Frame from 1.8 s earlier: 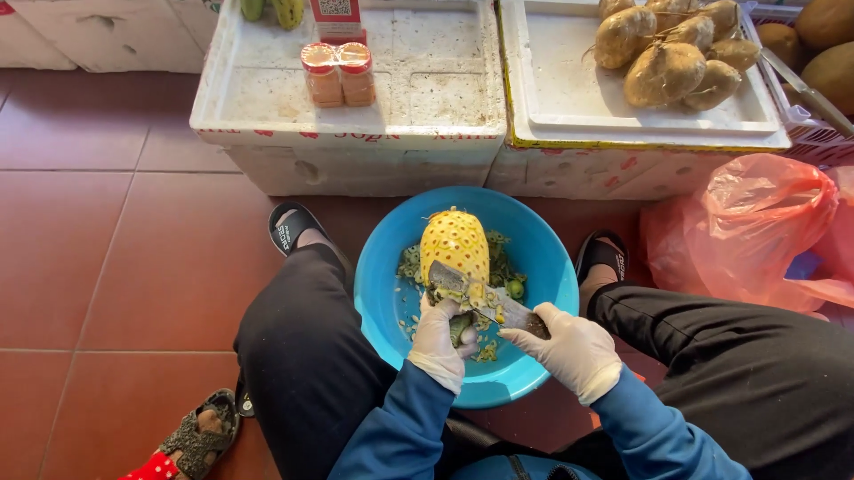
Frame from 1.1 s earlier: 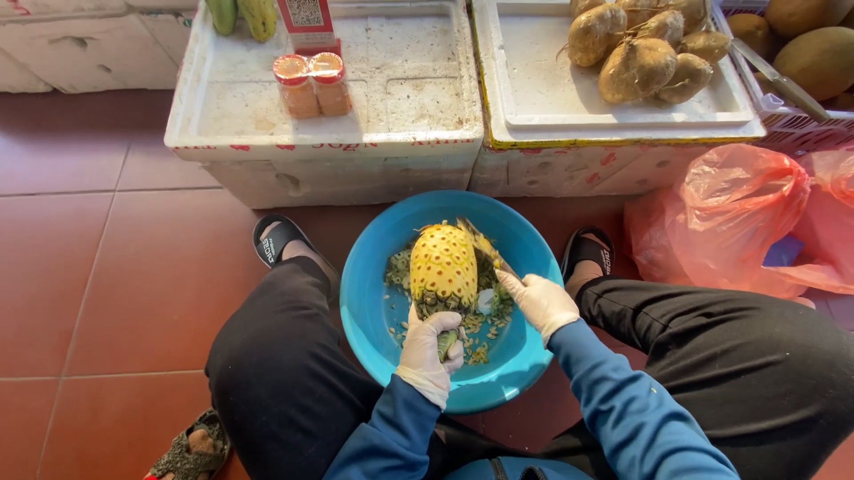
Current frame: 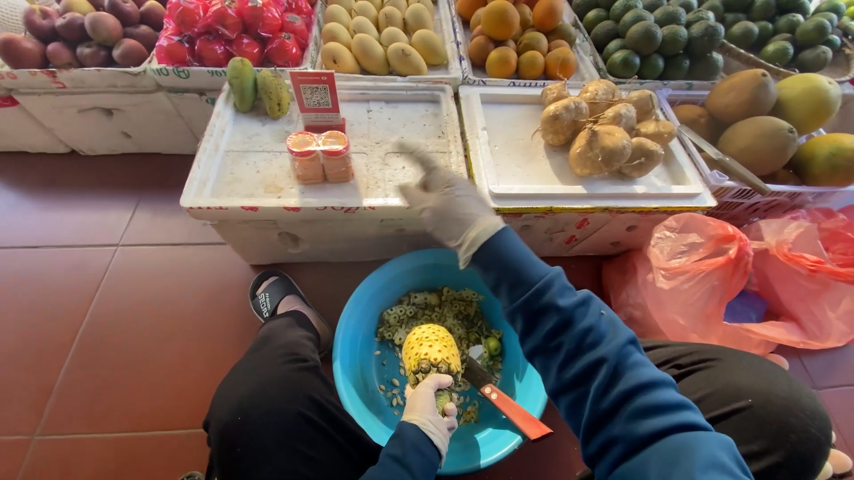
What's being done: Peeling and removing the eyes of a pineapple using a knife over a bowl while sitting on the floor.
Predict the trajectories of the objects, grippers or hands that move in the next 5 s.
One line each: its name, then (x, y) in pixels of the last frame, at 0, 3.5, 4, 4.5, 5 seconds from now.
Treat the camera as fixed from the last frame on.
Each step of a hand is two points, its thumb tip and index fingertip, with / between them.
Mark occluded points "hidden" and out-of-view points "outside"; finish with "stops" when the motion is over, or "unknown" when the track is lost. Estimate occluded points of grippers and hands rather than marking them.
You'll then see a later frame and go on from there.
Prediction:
peeled yellow pineapple: (431, 356) hidden hidden (450, 376) (442, 367)
right hand: (402, 191)/(397, 142) (274, 139)/(254, 158) (487, 153)/(464, 160) (378, 138)/(363, 146) (407, 206)/(387, 225)

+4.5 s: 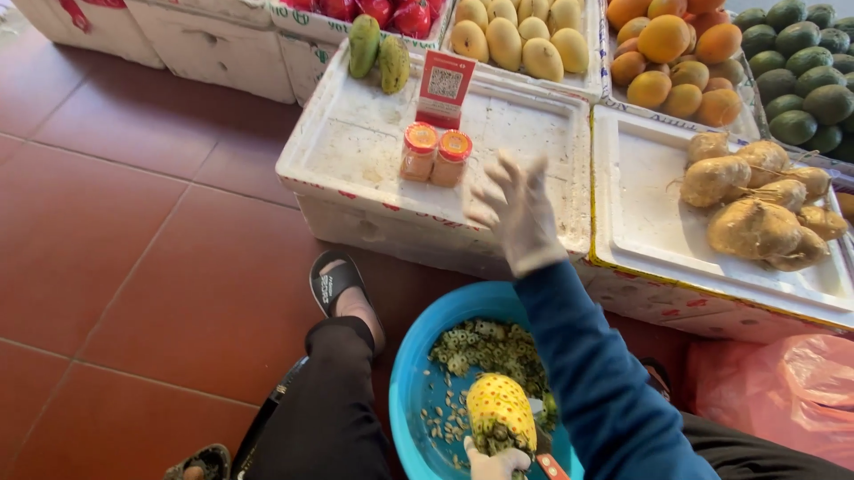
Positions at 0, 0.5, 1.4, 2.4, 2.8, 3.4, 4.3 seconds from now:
peeled yellow pineapple: (500, 416) (502, 411) (475, 397) (478, 397) (467, 397) stops
knife with orange handle: (543, 453) (543, 453) (541, 428) (597, 401) (639, 408) (640, 376) (671, 386)
left hand: (519, 462)/(463, 448) (522, 456)/(468, 442) (500, 430)/(452, 427) (491, 444)/(445, 404) (469, 448)/(433, 404) (478, 447)/(435, 404) (478, 442)/(430, 416)
right hand: (548, 163)/(498, 153) (544, 246)/(506, 258) (541, 458)/(553, 400) (616, 407)/(633, 436) (663, 414)/(685, 439) (684, 410)/(684, 384) (714, 427)/(735, 420)

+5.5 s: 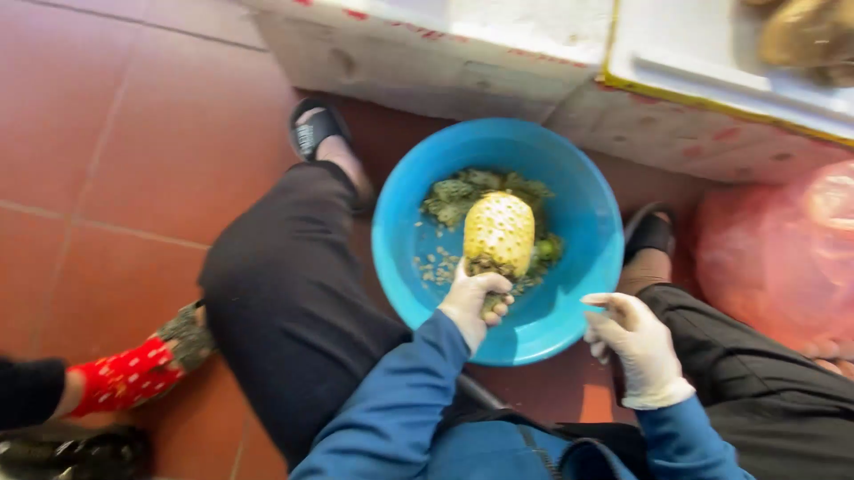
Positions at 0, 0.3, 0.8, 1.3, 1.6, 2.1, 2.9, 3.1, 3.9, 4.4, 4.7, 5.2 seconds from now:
peeled yellow pineapple: (498, 237) (504, 223) (494, 209) (494, 216) (492, 210) (502, 221) (509, 226) (499, 217) (501, 225) (506, 230) (495, 226) (487, 223)
knife with orange handle: (611, 344) (563, 271) (533, 281) (527, 242) (532, 272) (546, 190) (552, 198) (546, 268) (538, 211) (547, 199) (555, 246) (520, 261)
left hand: (500, 288)/(486, 254) (496, 291)/(494, 263) (492, 285)/(479, 243) (501, 289)/(467, 238) (498, 285)/(455, 238) (500, 302)/(468, 231) (500, 300)/(467, 230) (495, 293)/(463, 229) (493, 302)/(460, 228) (491, 310)/(463, 224) (483, 304)/(449, 227) (479, 296)/(443, 232)
right hand: (593, 316)/(590, 301) (575, 319)/(567, 301) (541, 322)/(574, 302) (526, 278)/(560, 278) (533, 308)/(569, 301) (553, 223)/(571, 239) (560, 230)/(579, 237) (557, 305)/(580, 297) (543, 243)/(570, 247) (554, 232)/(571, 239) (566, 247)/(543, 281) (528, 295)/(561, 298)

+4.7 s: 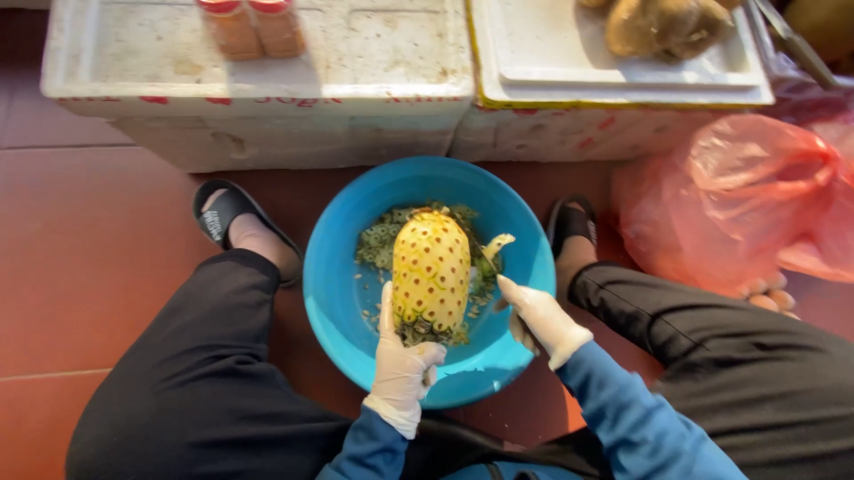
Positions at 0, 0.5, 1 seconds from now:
knife with orange handle: (496, 276) (466, 300) (482, 326)
right hand: (505, 275)/(495, 313) (481, 334)/(515, 327) (505, 361)/(532, 343)

